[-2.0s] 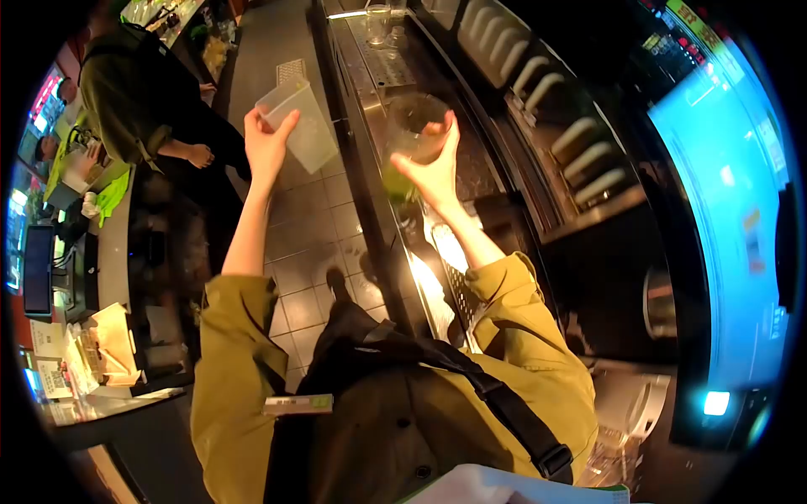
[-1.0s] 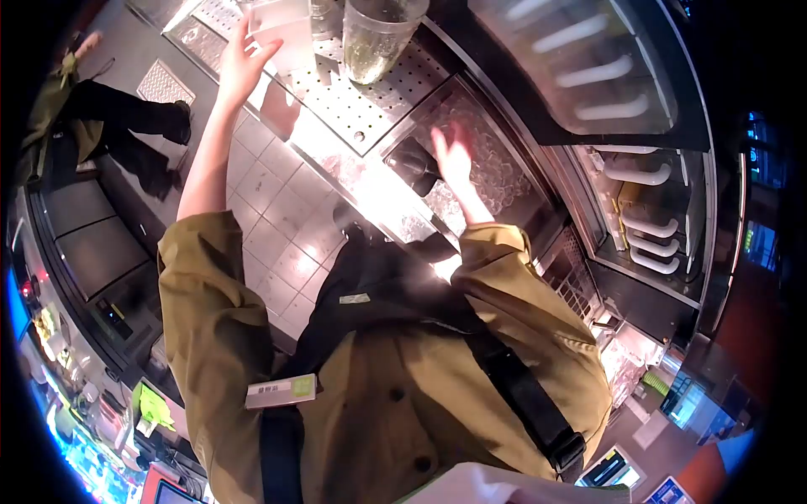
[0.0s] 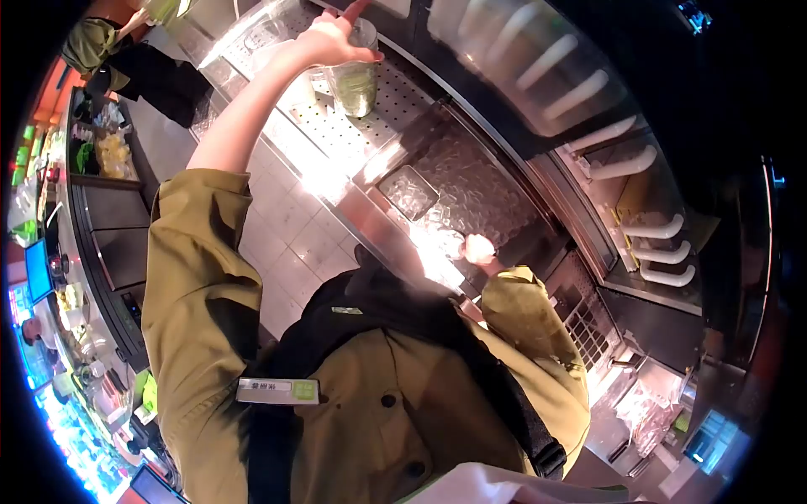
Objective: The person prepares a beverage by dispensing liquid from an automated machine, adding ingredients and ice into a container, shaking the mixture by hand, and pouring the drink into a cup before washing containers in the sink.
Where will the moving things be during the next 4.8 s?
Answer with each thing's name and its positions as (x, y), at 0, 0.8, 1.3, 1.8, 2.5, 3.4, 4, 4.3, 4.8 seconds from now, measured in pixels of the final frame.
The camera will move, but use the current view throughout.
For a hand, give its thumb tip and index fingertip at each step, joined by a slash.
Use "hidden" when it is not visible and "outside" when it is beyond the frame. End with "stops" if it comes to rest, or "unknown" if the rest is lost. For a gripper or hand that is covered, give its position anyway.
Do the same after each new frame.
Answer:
metal ice scoop: (444, 246) (433, 67) (474, 153) (451, 241) (461, 145) (476, 235) (451, 226) (465, 146) (405, 34)
left hand: (364, 58)/outside outside/(345, 2) (342, 20)/(341, 3) (346, 11)/outside (341, 10)/outside (368, 50)/outside (369, 51)/outside (371, 66)/outside (370, 65)/outside
right hand: (463, 242)/(471, 242) (480, 67)/(479, 80) (496, 154)/(513, 160) (477, 242)/(478, 238) (505, 153)/(506, 157) (478, 225)/(481, 226) (480, 233)/(479, 236) (502, 157)/(500, 162) (456, 19)/(469, 27)

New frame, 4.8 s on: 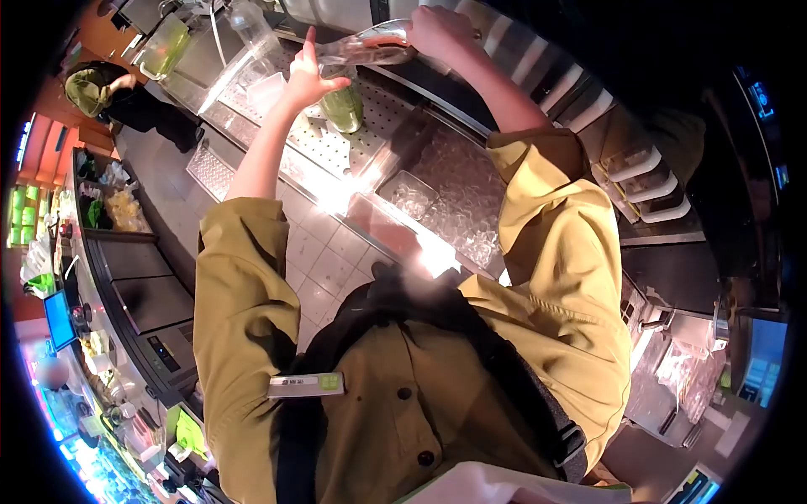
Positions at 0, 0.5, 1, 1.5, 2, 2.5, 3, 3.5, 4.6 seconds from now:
clear tall shaker body: (340, 98) (340, 98) (330, 95) (328, 127) (334, 129) (334, 122) (333, 105) (326, 139) (456, 319)
metal ice scoop: (369, 48) (414, 136) (406, 195) (406, 195) (406, 195) (406, 195) (406, 195) (406, 195) hidden
clear domed shaker lid: hidden hidden hidden (259, 63) (269, 61) (190, 42) (168, 48) (291, 125) outside
small clear shaker cap: hidden hidden hidden (258, 57) (269, 56) (211, 42) hidden hidden outside
left hand: (347, 81)/(308, 27) (347, 77)/(309, 28) (334, 90)/(302, 40) (298, 129)/(285, 75) (303, 126)/(279, 76) (297, 129)/(283, 69) (306, 105)/(293, 58) (323, 125)/(346, 138) (321, 426)/(451, 309)
right hand: (407, 26)/(420, 30) (443, 136)/(444, 139) (465, 159)/(481, 151) (465, 178)/(475, 165) (304, 84)/(305, 66) (283, 84)/(277, 52) (273, 91)/(271, 59) (267, 122)/(290, 109) outside/(471, 493)

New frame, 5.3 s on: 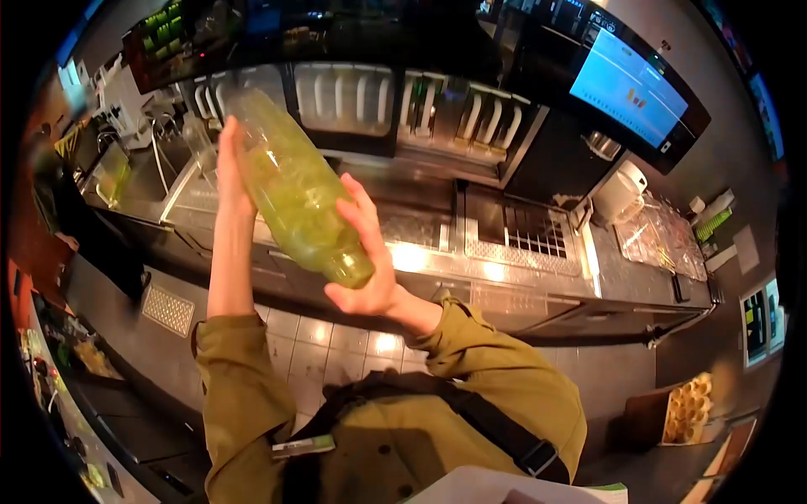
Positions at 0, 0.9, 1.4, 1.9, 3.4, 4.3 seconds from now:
clear tall shaker body: (280, 170) (104, 289) (83, 325) (89, 346) (96, 290) (134, 177)
clear domed shaker lid: (330, 246) (72, 350) (84, 366) (96, 365) (101, 316) (150, 173)
small clear shaker cap: (354, 271) (61, 364) (77, 376) (90, 366) (93, 321) (151, 162)
left hand: (224, 138)/(251, 129) (79, 271)/(94, 243) (58, 325)/(69, 295) (60, 366)/(58, 342) (72, 290)/(84, 260) (107, 187)/(125, 172)
right hand: (325, 320)/(326, 251) (176, 371)/(141, 332) (160, 384)/(126, 351) (173, 367)/(147, 364) (146, 354)/(118, 326) (159, 200)/(148, 172)

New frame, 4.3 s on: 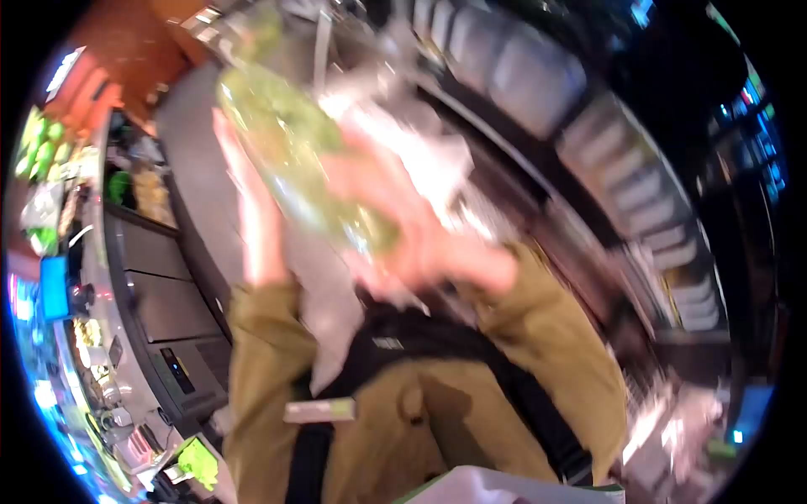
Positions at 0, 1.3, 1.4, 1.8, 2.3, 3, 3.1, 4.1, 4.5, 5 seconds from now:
clear tall shaker body: (288, 141) (255, 97) (252, 102) (283, 90) (347, 101) (344, 124) (346, 124) (371, 129) (360, 139) (378, 135)
clear domed shaker lid: (351, 217) (285, 121) (281, 144) (308, 143) (346, 79) (354, 104) (357, 105) (390, 116) (382, 119) (410, 100)
small clear shaker cap: (378, 238) (263, 114) (258, 135) (291, 133) (327, 56) (351, 73) (355, 74) (390, 60) (490, 137) (473, 140)
clear round measuring cup: (418, 138) (418, 138) (418, 138) (418, 138) (418, 138) (420, 106) (430, 87) stops
left hand: (221, 116)/(267, 90) (231, 94)/(257, 85) (230, 96)/(258, 76) (256, 84)/(288, 63) (364, 121)/(323, 75) (353, 141)/(330, 100) (353, 143)/(331, 101) (366, 159)/(366, 92) (353, 156)/(365, 97) (383, 141)/(387, 92)
right hand: (356, 282)/(338, 187) (257, 141)/(263, 91) (266, 169)/(254, 119) (307, 162)/(286, 129) (323, 50)/(339, 62) (404, 93)/(416, 67) (393, 76)/(403, 54) (384, 100)/(405, 81) (490, 164)/(503, 145) (427, 111)/(446, 92)

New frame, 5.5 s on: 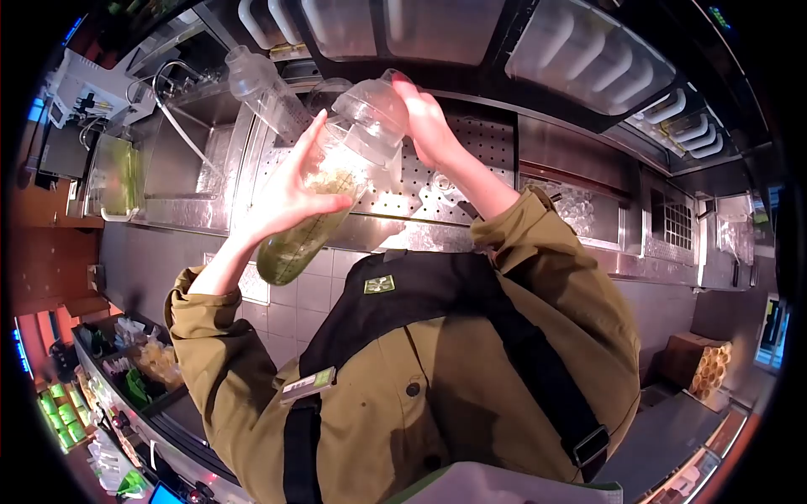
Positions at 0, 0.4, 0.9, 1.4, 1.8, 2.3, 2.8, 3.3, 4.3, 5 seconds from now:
clear tall shaker body: (313, 212) (304, 204) (296, 204) (294, 203) (295, 201) (297, 198) (293, 196) (294, 193) (259, 148) (256, 140)
clear domed shaker lid: (373, 115) (378, 117) (377, 114) (378, 114) (380, 113) (384, 114) (384, 114) (386, 116) (384, 114) (417, 101)
left hand: (346, 203)/(323, 111) (341, 200)/(330, 108) (335, 200)/(328, 106) (331, 199)/(330, 108) (335, 198)/(335, 103) (335, 194)/(342, 101) (331, 194)/(341, 103) (333, 188)/(342, 95) (285, 163)/(211, 126) (355, 181)/(259, 167)
right hand: (397, 80)/(376, 93) (399, 89)/(384, 101) (407, 83)/(390, 91) stops

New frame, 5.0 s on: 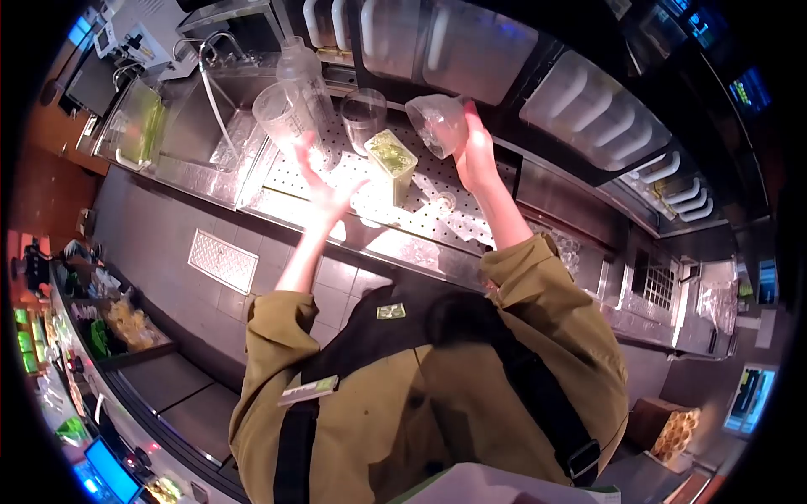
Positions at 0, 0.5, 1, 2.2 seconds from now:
square translucent plastic cup: (392, 165) (397, 172) (300, 218) (121, 146)
clear domed shaker lid: (439, 123) (452, 140) (307, 164) (119, 119)
left hand: (370, 181)/(291, 144) (409, 176)/(341, 140) (324, 214)/(251, 185) (134, 136)/(107, 131)
right hand: (468, 108)/(447, 101) (477, 123)/(461, 115) (287, 139)/(282, 134) (111, 131)/(113, 128)

